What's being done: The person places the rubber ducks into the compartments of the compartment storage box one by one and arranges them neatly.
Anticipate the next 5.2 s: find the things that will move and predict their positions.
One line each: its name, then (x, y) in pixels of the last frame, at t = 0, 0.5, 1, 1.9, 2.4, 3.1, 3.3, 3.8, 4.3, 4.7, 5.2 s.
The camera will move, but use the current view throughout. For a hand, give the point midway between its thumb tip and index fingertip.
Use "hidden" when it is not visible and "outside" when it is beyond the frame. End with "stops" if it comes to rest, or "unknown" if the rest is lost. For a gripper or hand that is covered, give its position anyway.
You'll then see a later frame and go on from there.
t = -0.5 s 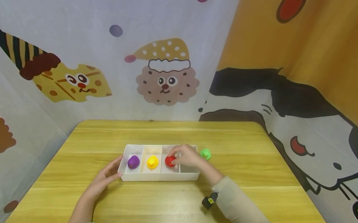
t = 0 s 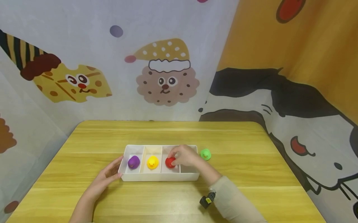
right hand: (170, 163) (170, 161) (176, 156) (199, 152) (209, 150) (208, 153) (208, 154) (207, 155) (208, 153) (208, 152) (207, 150)

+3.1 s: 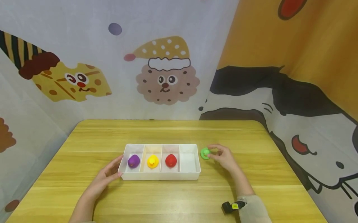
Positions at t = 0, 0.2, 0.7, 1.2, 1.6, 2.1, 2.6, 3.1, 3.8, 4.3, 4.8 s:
green rubber duck: (205, 154) (205, 153) (205, 154) (205, 153) (205, 152) (204, 150) (198, 151) (192, 155) (188, 160) stops
right hand: (209, 152) (208, 153) (208, 154) (208, 153) (208, 151) (207, 149) (200, 152) (194, 156) (190, 161) stops

